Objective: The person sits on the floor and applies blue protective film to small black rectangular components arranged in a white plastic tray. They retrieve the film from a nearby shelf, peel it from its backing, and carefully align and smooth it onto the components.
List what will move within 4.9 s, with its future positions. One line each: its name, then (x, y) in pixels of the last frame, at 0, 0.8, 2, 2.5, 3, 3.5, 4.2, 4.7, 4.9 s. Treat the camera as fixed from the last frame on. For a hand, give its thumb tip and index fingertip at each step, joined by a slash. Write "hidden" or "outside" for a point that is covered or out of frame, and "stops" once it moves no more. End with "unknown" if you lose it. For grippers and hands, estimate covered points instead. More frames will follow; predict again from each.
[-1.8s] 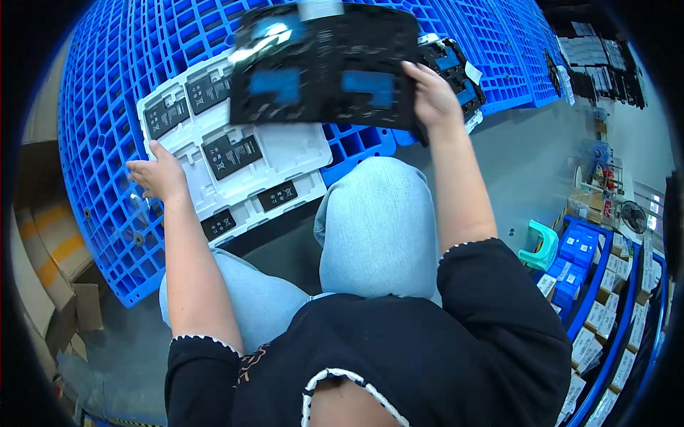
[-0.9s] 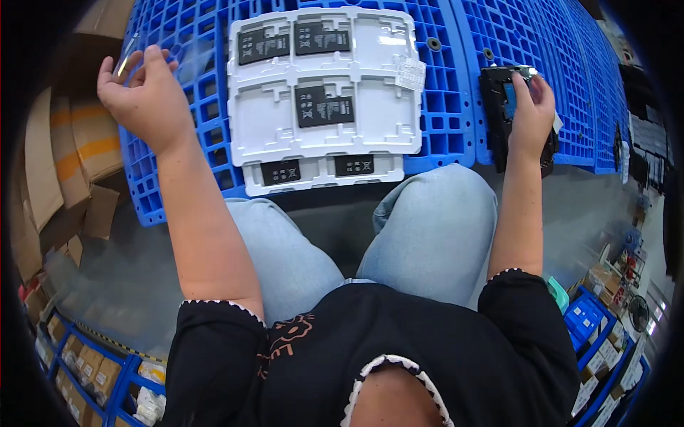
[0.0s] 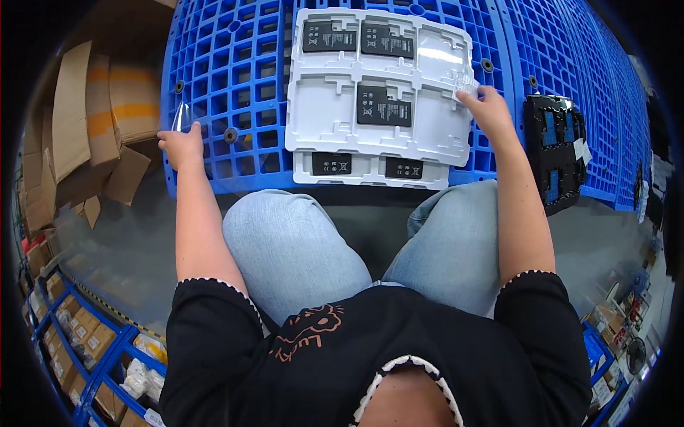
clear plastic film sheet: (205, 144) (219, 108) (219, 108) (219, 108) (219, 108) hidden hidden hidden hidden
white tray with three black batteries: (385, 83) (385, 83) (383, 83) (386, 85) (395, 64) (396, 22) outside outside outside
white tray with three black batteries: (369, 169) (369, 169) (369, 169) (369, 169) (369, 169) (369, 169) (369, 169) (376, 100) (375, 100)
left hand: (198, 121)/(160, 132) (296, 90)/(281, 83) (294, 83)/(276, 86) (302, 87)/(282, 95) (296, 49)/(292, 66) outside (186, 35)/(192, 22) (217, 25)/(223, 13) (220, 24)/(229, 13)
right hand: (459, 93)/(474, 94) (474, 91)/(470, 93) (473, 90)/(471, 91) (466, 98)/(477, 95) (477, 90)/(475, 98) (549, 22)/outside (448, 81)/(463, 83) (434, 89)/(454, 88) (436, 91)/(457, 86)

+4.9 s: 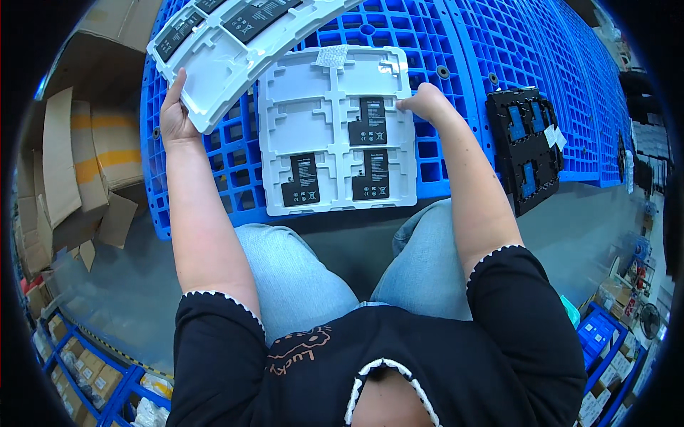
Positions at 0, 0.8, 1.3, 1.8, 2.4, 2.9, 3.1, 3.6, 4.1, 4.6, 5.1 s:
white tray with three black batteries: (242, 26) (244, 20) (253, 18) (247, 16) (270, 9) (289, 20) (289, 22) (296, 28) (305, 31) (373, 39) (375, 46)
white tray with three black batteries: (337, 127) (338, 127) (338, 127) (338, 120) (353, 136) (352, 140) (348, 140) (350, 138) (353, 139) (363, 148) (370, 150)
left hand: (183, 73)/(191, 60) (189, 65)/(197, 54) (191, 64)/(198, 52) (188, 60)/(198, 49) (202, 43)/(215, 34) (213, 49)/(224, 43) (211, 51)/(223, 45) (220, 53)/(230, 47) (230, 52)/(240, 47) (316, 53)/(321, 50) (323, 61)/(321, 54)
right hand: (396, 108)/(417, 99) (394, 105)/(414, 103) (396, 102)/(412, 99) (399, 101)/(400, 87) (422, 115)/(442, 121) (380, 77)/(385, 71) (379, 75)/(381, 68) (380, 79)/(375, 64) (383, 72)/(386, 66) (390, 73)/(385, 60) (397, 82)/(396, 86)

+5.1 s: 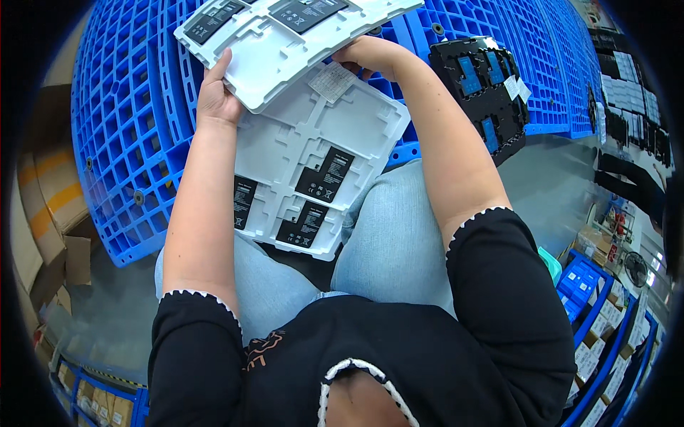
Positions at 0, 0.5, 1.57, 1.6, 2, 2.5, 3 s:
white tray with three black batteries: (294, 16) (293, 24) (233, 12) (235, 16) (294, 116) (303, 128) (303, 128)
white tray with three black batteries: (303, 156) (301, 155) (316, 35) stops
left hand: (229, 51)/(228, 42) (229, 49)/(234, 41) (137, 75)/(158, 58) (133, 81)/(157, 63) (207, 128)/(204, 116) (193, 149)/(163, 169) (241, 411)/(241, 385)
right hand: (329, 57)/(330, 61) (343, 68)/(335, 58) (411, 13)/(396, 17) (423, 10)/(397, 15) (402, 88)/(405, 90) (438, 78)/(456, 81) (482, 318)/(473, 285)

